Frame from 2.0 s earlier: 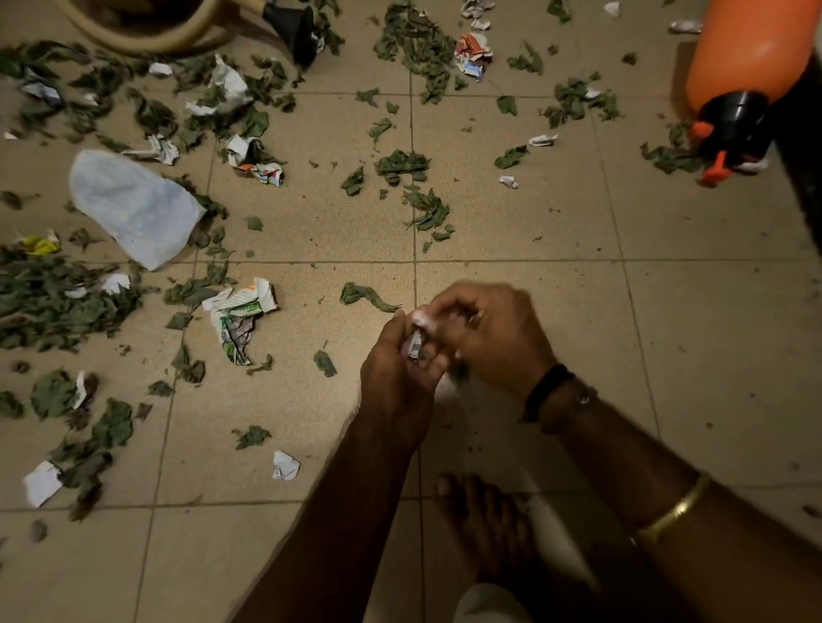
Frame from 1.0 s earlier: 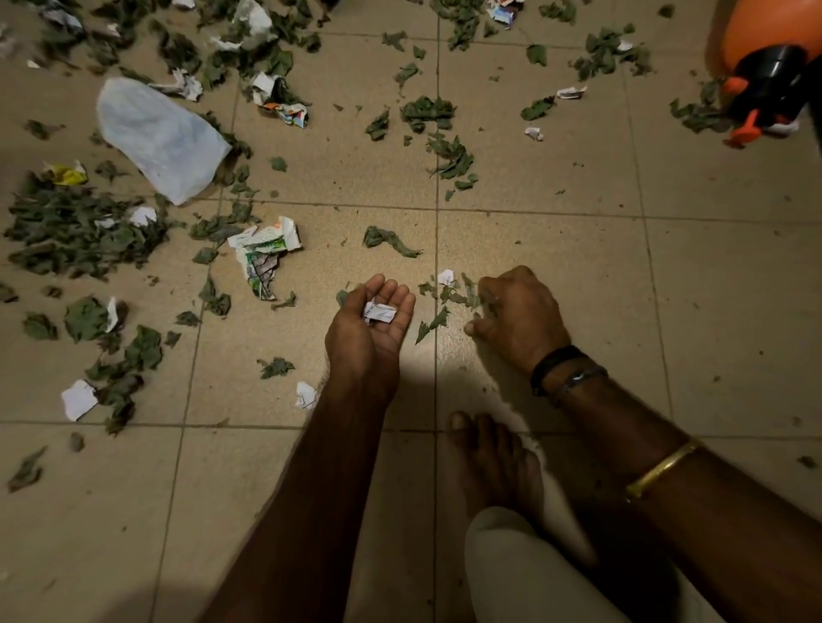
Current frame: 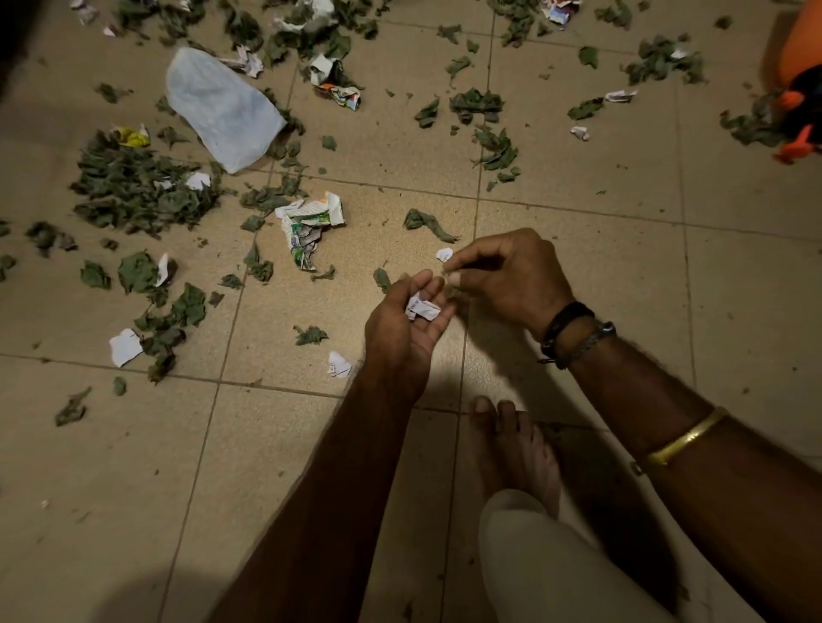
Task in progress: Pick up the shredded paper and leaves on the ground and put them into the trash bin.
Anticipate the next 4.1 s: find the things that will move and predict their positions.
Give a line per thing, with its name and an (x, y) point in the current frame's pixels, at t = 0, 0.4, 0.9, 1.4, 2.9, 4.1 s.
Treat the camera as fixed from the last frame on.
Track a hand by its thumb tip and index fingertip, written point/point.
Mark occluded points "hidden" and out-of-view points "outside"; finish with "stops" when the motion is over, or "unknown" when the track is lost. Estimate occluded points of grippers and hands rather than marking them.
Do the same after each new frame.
handful of paper scraps and leaves: (423, 307) (400, 309) (368, 311) (360, 309) (260, 351) (251, 325)
left hand: (409, 282)/(435, 279) (402, 282)/(415, 279) (370, 283)/(381, 278) (356, 282)/(369, 275) (244, 326)/(258, 317) (231, 299)/(248, 288)
right hand: (452, 276)/(446, 265) (498, 256)/(491, 243) (446, 267)/(442, 273) (428, 256)/(422, 248) (316, 293)/(302, 273) (312, 275)/(282, 235)

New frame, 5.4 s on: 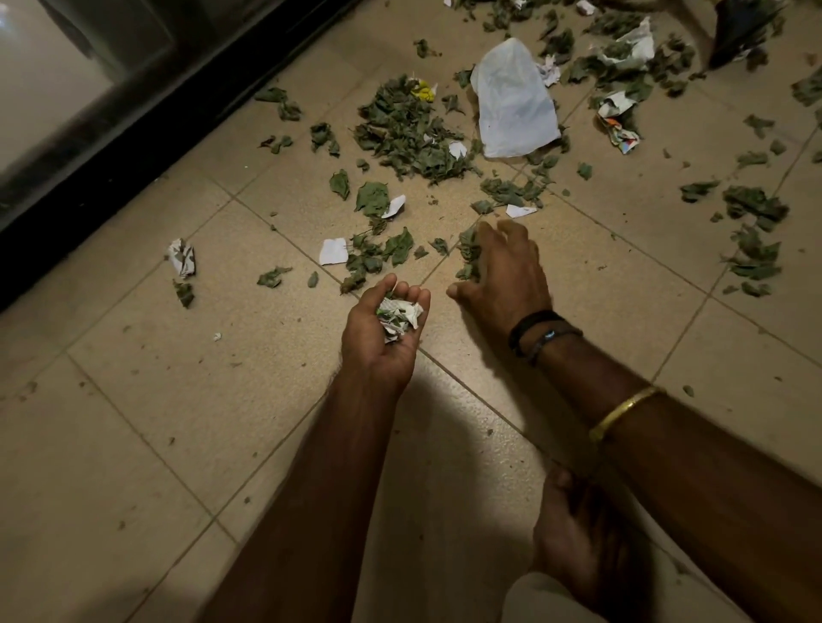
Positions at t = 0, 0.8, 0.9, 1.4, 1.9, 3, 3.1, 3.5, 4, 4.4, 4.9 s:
handful of paper scraps and leaves: (398, 317) (398, 319) (382, 316) (337, 323) (335, 320) (358, 317) (363, 313) (375, 307) (15, 484) outside outside
bunch of green leaves with white paper: (372, 241) (372, 241) (372, 241) (356, 247) (382, 275) (423, 294) (435, 276) (477, 246) hidden hidden hidden
left hand: (401, 282)/(406, 281) (386, 280)/(400, 277) (371, 286)/(374, 283) (317, 291)/(318, 290) (313, 290)/(313, 290) (336, 289)/(337, 289) (345, 285)/(345, 285) (338, 243)/(335, 243) unknown
right hand: (451, 286)/(484, 225) (383, 284)/(385, 285) (413, 246)/(410, 241) (327, 266)/(347, 222) (374, 280)/(398, 241) (421, 292)/(423, 300) (443, 275)/(427, 276) (460, 244)/(460, 224) unknown

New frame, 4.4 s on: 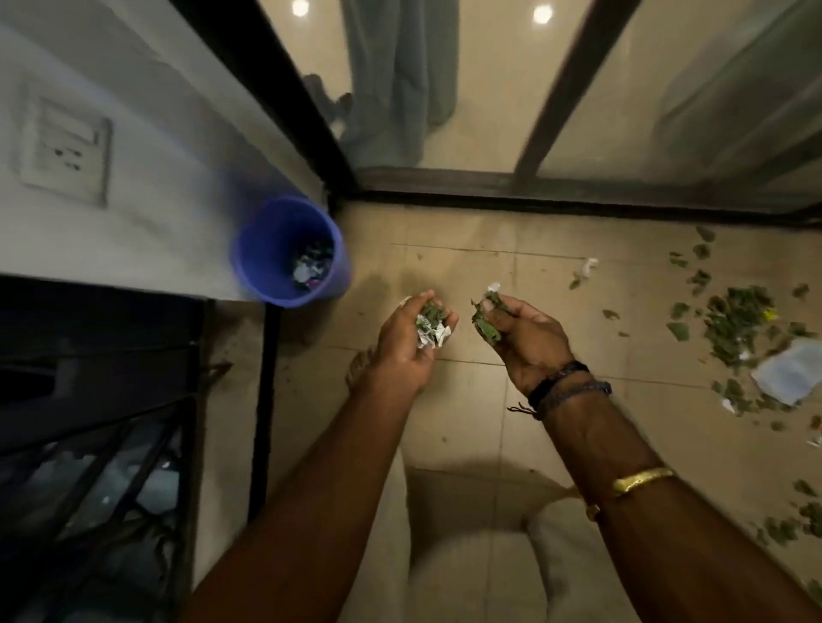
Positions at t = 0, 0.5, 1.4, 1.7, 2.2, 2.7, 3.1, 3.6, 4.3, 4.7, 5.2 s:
handful of paper scraps and leaves: (432, 326) (294, 265) (304, 264) stops
bunch of green leaves with white paper: (487, 317) (276, 238) hidden hidden hidden hidden hidden hidden hidden hidden hidden
small crumpled printed paper: (587, 267) (587, 267) (587, 267) (587, 267) (587, 267) (584, 276) (577, 286) (588, 286) (338, 232) (266, 241) hidden
left hand: (436, 301)/(435, 303) (238, 221)/(260, 233) (498, 220)/(503, 221) (655, 277)/(661, 279) (637, 302)/(638, 305) (579, 293)/(605, 259) (584, 282)/(588, 282) (594, 292)/(597, 279) (343, 237)/(341, 217) (261, 246)/(240, 221) (372, 218)/(379, 208)
right hand: (481, 316)/(484, 301) (281, 243)/(276, 234) (526, 230)/(529, 227) (697, 285)/(694, 283) (642, 328)/(647, 325) (604, 306)/(616, 308) (603, 318)/(611, 313) (635, 299)/(644, 294) (369, 245)/(373, 236) (288, 238)/(288, 227) (420, 236)/(424, 232)

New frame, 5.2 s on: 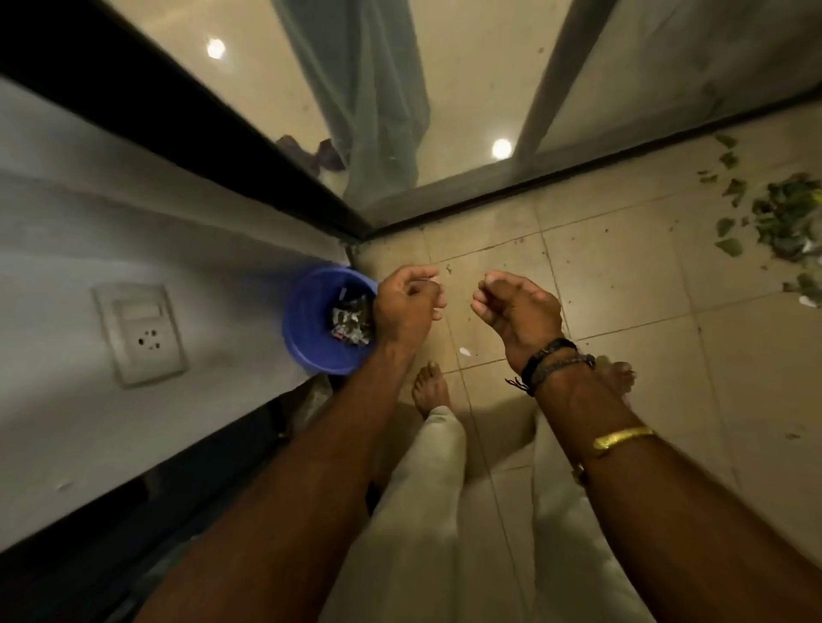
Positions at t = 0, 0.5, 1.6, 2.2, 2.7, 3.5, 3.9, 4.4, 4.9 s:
large white tissue sheet: outside outside outside outside outside outside outside (815, 220) outside
left hand: (432, 285)/(434, 273) (792, 265)/(795, 264) outside outside/(812, 272) outside outside outside (820, 218)/(809, 221) outside
right hand: (485, 286)/(485, 280) outside outside (818, 292)/(818, 283) outside outside outside outside outside

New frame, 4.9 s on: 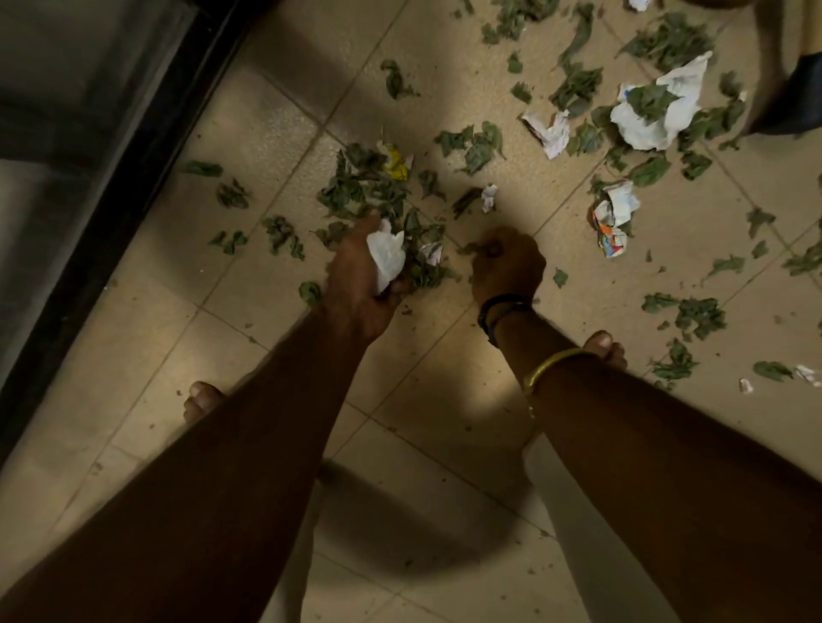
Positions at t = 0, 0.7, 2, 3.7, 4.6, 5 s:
large white tissue sheet: (385, 256) (394, 242) hidden outside outside outside
small clump of green leaves: (471, 145) (471, 145) hidden hidden outside outside
right hand: (476, 259)/(481, 244) (470, 196)/(460, 174) unknown

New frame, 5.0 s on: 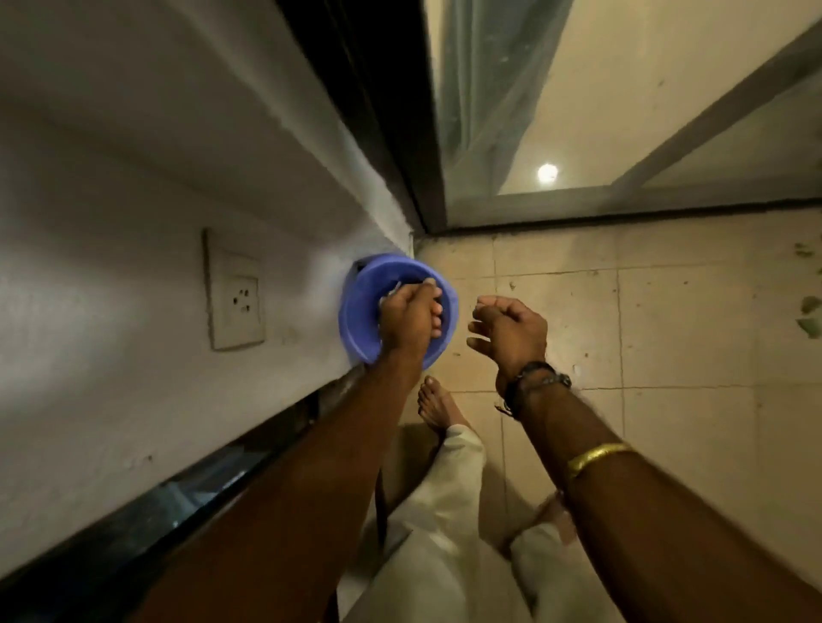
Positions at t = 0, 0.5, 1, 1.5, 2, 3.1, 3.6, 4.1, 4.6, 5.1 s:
large white tissue sheet: (403, 316) (421, 313) stops
small clump of green leaves: (456, 319) (598, 338) hidden hidden hidden hidden hidden hidden hidden hidden
left hand: (428, 288)/(440, 302) (795, 304)/(803, 319) outside outside outside outside outside outside outside outside
right hand: (478, 313)/(474, 305) outside outside outside outside outside outside outside outside outside

